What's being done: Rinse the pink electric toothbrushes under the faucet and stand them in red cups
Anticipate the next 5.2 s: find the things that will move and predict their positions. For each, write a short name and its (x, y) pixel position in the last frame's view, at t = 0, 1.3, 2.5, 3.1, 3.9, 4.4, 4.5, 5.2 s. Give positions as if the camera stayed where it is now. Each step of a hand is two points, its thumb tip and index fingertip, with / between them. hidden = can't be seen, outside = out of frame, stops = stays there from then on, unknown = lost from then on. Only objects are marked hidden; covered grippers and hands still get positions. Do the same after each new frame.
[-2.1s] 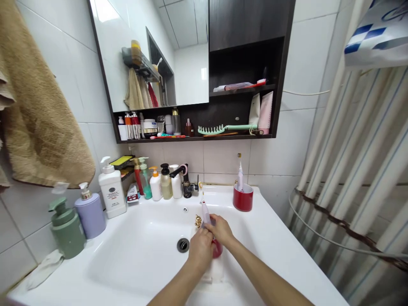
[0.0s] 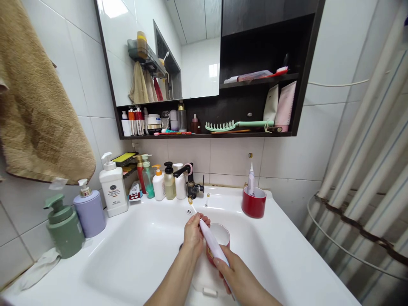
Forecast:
toothbrush head with yellow bristles: (193, 207) (192, 208) (211, 196) (215, 202) stops
toothbrush head with yellow bristles: (207, 200) (207, 200) (207, 200) (194, 202) stops
left hand: (201, 213)/(201, 215) (197, 214)/(198, 215) (213, 201)/(211, 202) (199, 211)/(198, 212) (199, 208)/(198, 214) (201, 210)/(200, 213) stops
right hand: (216, 257)/(211, 255) (219, 261)/(214, 264) (214, 266)/(210, 244) (220, 253)/(215, 250) (217, 259)/(211, 252) (217, 256)/(211, 255) (217, 257)/(210, 256) (219, 257)/(213, 253)

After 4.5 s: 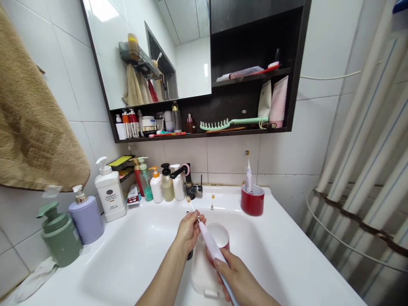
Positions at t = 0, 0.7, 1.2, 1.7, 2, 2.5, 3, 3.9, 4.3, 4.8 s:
left hand: (199, 211)/(197, 214) (200, 212)/(199, 214) (199, 212)/(199, 215) (199, 211)/(200, 215) (200, 212)/(202, 216) (201, 211)/(201, 216) (204, 214)/(204, 218) (204, 213)/(204, 218) (206, 214)/(206, 219) (203, 212)/(204, 217)
right hand: (215, 258)/(208, 257) (217, 258)/(211, 254) (215, 257)/(210, 255) (217, 257)/(210, 254) (217, 256)/(211, 255) (218, 255)/(212, 253) (219, 254)/(212, 254) (218, 253)/(213, 258) (219, 254)/(213, 252) (218, 256)/(212, 248)

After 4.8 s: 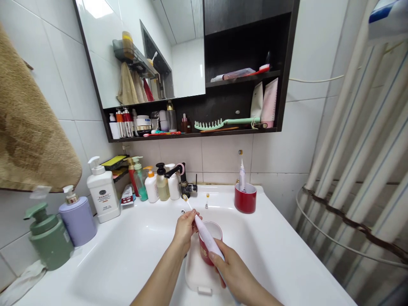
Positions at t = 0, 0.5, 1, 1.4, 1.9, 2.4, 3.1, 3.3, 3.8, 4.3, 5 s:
left hand: (197, 210)/(198, 215) (197, 210)/(198, 216) (196, 209)/(197, 214) (196, 210)/(196, 215) (196, 208)/(197, 212) (196, 207)/(198, 211) (198, 208)/(198, 210) (198, 209)/(199, 211) (201, 211)/(201, 209) (208, 215)/(208, 214) (207, 215)/(208, 216)
right hand: (211, 252)/(205, 245) (210, 251)/(205, 250) (208, 249)/(203, 249) (207, 251)/(204, 251) (207, 245)/(204, 254) (209, 249)/(204, 244) (210, 251)/(204, 240) (214, 250)/(205, 241) (214, 253)/(208, 246) (212, 242)/(211, 251) (212, 240)/(211, 255)

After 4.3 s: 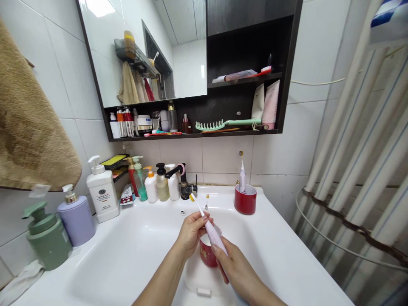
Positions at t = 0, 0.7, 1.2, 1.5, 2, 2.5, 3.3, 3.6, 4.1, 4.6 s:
red cup with gold ornament: (209, 248) (209, 248) (209, 248) (209, 248) (209, 248) (209, 248) (207, 253) (211, 243) (221, 199) (226, 194)
pink and blue electric toothbrush: (217, 244) (218, 247) (216, 247) (216, 249) (217, 250) (223, 250) (207, 219) (208, 218) (223, 180) (225, 175)
toothbrush head with yellow bristles: (196, 203) (196, 203) (193, 202) (194, 204) (198, 201) (206, 190) (205, 189) (205, 187) (227, 159) (228, 157)
left hand: (209, 217)/(208, 216) (208, 216)/(208, 217) (203, 213)/(204, 219) (204, 213)/(203, 221) (207, 215)/(207, 219) (208, 214)/(210, 215) (205, 250)/(212, 251) (206, 243)/(212, 244) (218, 200)/(221, 201) (223, 192)/(226, 185)
right hand: (212, 243)/(212, 253) (213, 242)/(212, 257) (213, 250)/(208, 252) (212, 251)/(209, 255) (212, 249)/(213, 257) (216, 235)/(215, 239) (203, 220)/(204, 222) (217, 220)/(218, 218) (227, 203)/(228, 193) (228, 201)/(231, 192)

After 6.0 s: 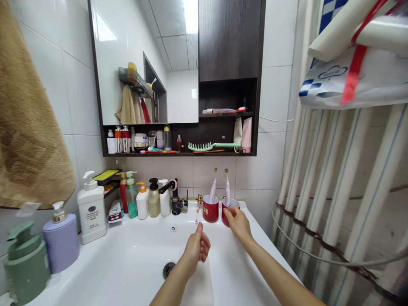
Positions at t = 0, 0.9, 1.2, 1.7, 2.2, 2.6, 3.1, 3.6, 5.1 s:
red cup with white interior: (229, 212) (203, 266) (196, 265) (197, 264) (195, 261) stops
pink patterned electric toothbrush: (228, 195) (207, 239) (196, 236) (197, 231) (209, 266) (202, 254) stops
toothbrush head with brownish bristles: (226, 174) (213, 208) (199, 207) (203, 199) (193, 218) (181, 220) (181, 221) (180, 220) (188, 212)
left hand: (200, 221)/(208, 245) (199, 245)/(197, 235) (194, 242)/(191, 232) (192, 247)/(191, 234) (199, 227)/(200, 230) (190, 229)/(189, 231) (188, 229)/(188, 230) (187, 230)/(187, 230) (190, 216)/(190, 218)
right hand: (224, 208)/(225, 214) (206, 265)/(202, 254) (197, 265)/(194, 261) (196, 220)/(196, 225) (202, 247)/(200, 267) (202, 264)/(201, 265) (201, 264)/(199, 269) (202, 265)/(201, 267) (203, 265)/(200, 262)

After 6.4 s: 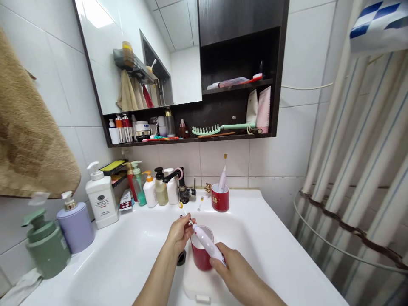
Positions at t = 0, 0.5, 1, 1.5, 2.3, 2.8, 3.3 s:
left hand: (191, 214)/(190, 218) (191, 210)/(190, 214) (196, 212)/(193, 218) (196, 213)/(196, 215) (198, 211)/(198, 214) stops
right hand: (214, 257)/(212, 257) (212, 257)/(210, 257) (212, 256)/(209, 259) (211, 254)/(209, 260) (211, 252)/(208, 256) (212, 253)/(207, 250) (214, 252)/(208, 243)

